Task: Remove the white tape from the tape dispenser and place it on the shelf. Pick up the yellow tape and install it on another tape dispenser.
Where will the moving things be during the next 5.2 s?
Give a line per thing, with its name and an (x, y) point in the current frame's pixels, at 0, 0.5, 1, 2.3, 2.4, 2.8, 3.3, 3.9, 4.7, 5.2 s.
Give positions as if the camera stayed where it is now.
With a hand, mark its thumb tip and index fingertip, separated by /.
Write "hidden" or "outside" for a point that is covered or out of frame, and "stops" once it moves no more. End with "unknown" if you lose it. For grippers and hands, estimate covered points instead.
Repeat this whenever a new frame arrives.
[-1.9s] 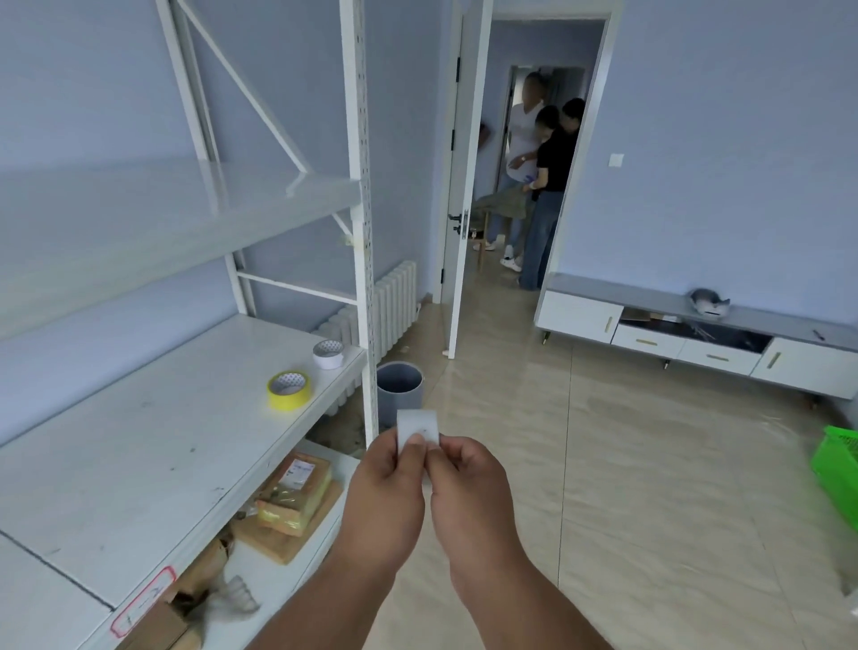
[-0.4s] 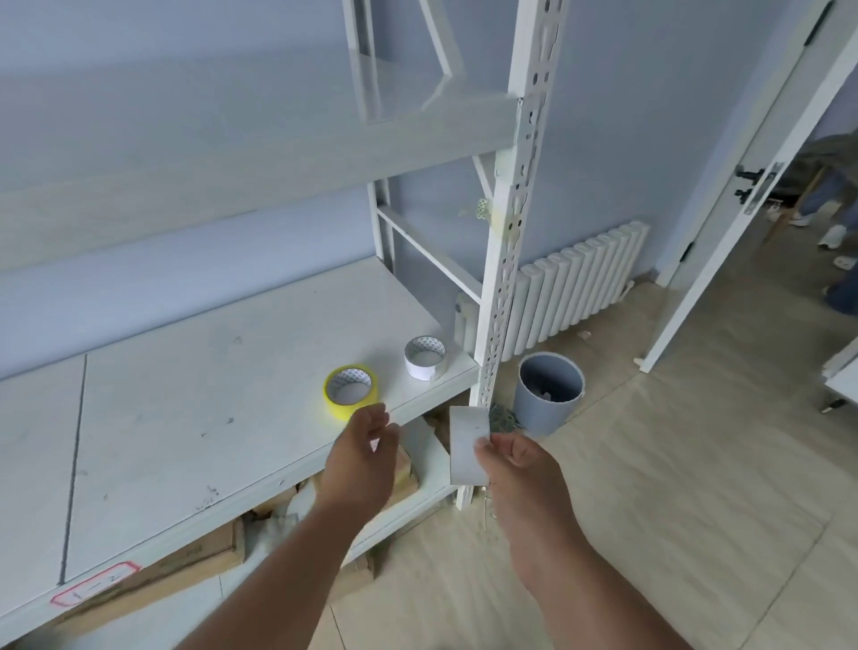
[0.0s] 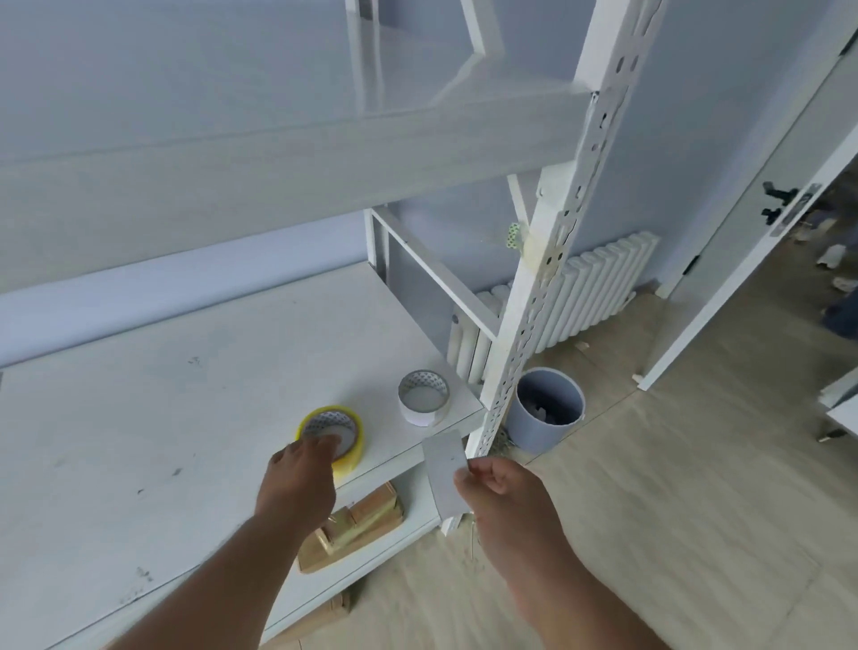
white tape roll: (446, 473) (375, 422) (351, 429) hidden hidden hidden hidden hidden hidden hidden
yellow tape roll: (331, 438) (310, 433) (285, 452) hidden hidden hidden hidden hidden hidden hidden
left hand: (316, 472)/(335, 436) (313, 447)/(322, 441) (288, 466)/(296, 450) unknown
right hand: (461, 469)/(455, 471) (387, 426)/(385, 434) (383, 451)/(370, 455) unknown

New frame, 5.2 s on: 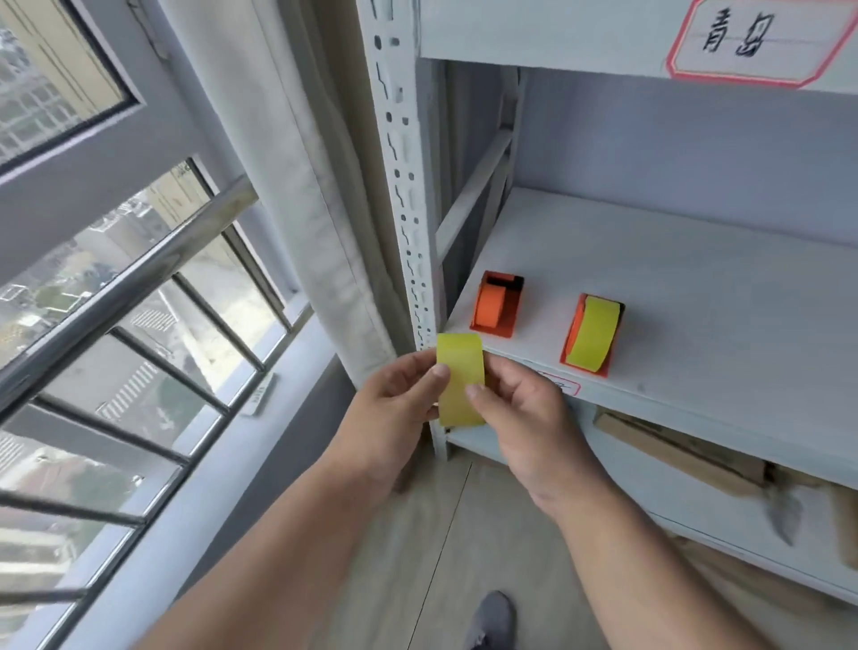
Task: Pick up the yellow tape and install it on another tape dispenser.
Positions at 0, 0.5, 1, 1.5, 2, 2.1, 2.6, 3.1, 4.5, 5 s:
yellow tape roll: (460, 378) (482, 341) (488, 318) (502, 301) (496, 313) (500, 313) (525, 297) (518, 295) (533, 288) (499, 308)
left hand: (441, 365)/(463, 362) (475, 339)/(479, 320) (471, 291)/(481, 292) (495, 314)/(498, 316) (489, 274)/(499, 291) (492, 270)/(509, 284) (479, 292)/(476, 300) (481, 290)/(489, 303) (478, 292)/(490, 300) (481, 294)/(496, 304)
right hand: (470, 385)/(454, 349) (494, 359)/(479, 331) (494, 322)/(480, 303) (506, 315)/(499, 291) (527, 316)/(510, 309) (529, 318)/(519, 310) (528, 310)/(526, 302) (523, 305)/(520, 298) (551, 272)/(542, 279) (506, 309)/(495, 303)

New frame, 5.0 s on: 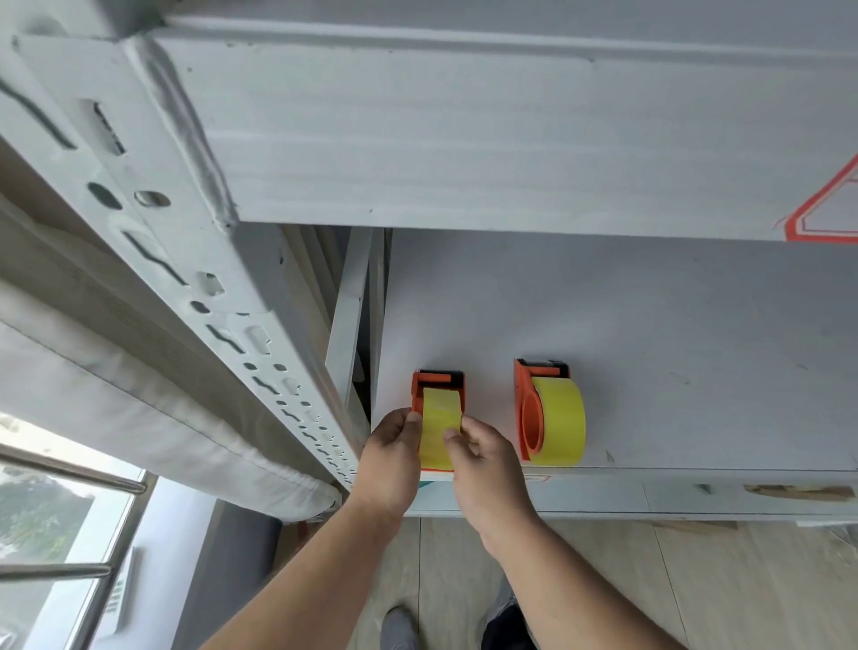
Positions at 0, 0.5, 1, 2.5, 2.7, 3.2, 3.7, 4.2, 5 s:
yellow tape roll: (440, 428) (437, 432) (435, 438) (455, 451) (446, 455) (435, 461) (427, 495) (381, 508) (434, 352)
orange tape dispenser: (438, 409) (441, 415) (443, 421) (464, 424) (463, 431) (461, 435) (456, 467) (437, 486) (466, 353)
left hand: (412, 414)/(436, 424) (438, 437)/(441, 430) (447, 398)/(441, 419) (460, 452)/(457, 438) (475, 439)/(452, 442) (466, 449)/(444, 454) (453, 490)/(430, 486) (401, 528)/(400, 497) (446, 317)/(451, 330)
right hand: (449, 427)/(433, 420) (445, 405)/(439, 400) (457, 379)/(454, 390) (483, 349)/(492, 365) (487, 354)/(490, 363) (513, 308)/(510, 316) (554, 272)/(553, 279) (562, 301)/(556, 290) (456, 434)/(445, 431)

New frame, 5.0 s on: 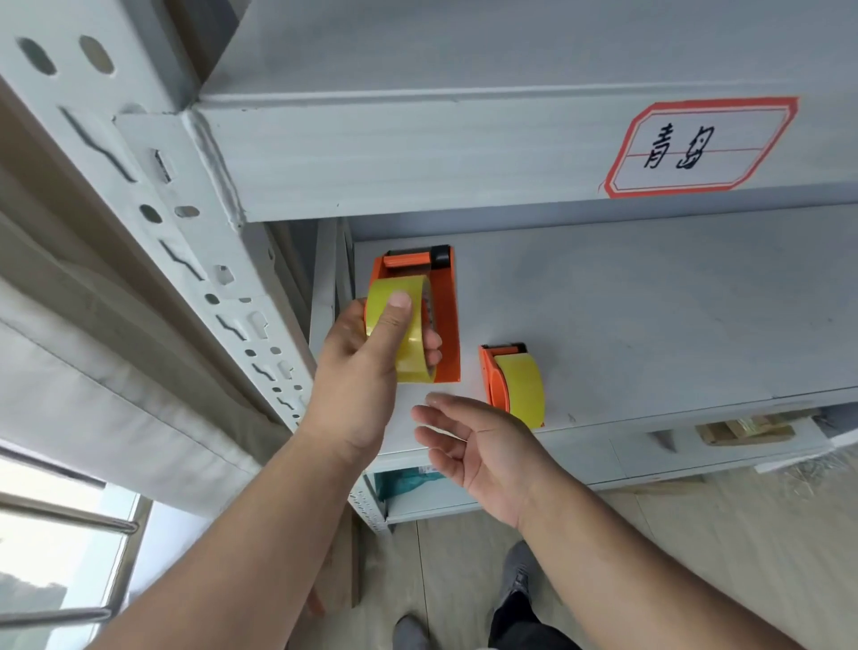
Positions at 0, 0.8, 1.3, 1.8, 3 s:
yellow tape roll: (401, 328) (406, 348) (400, 352) (412, 365) (407, 396)
orange tape dispenser: (421, 311) (423, 328) (414, 338) (417, 353) (411, 387)
left hand: (406, 298)/(413, 310) (406, 308)/(422, 332) (397, 305)/(412, 329) (413, 340)/(418, 355) (410, 379)/(414, 387)
right hand: (430, 401)/(421, 402) (435, 399)/(428, 392) (421, 401)/(414, 395) (428, 421)/(417, 411) (425, 438)/(412, 432)

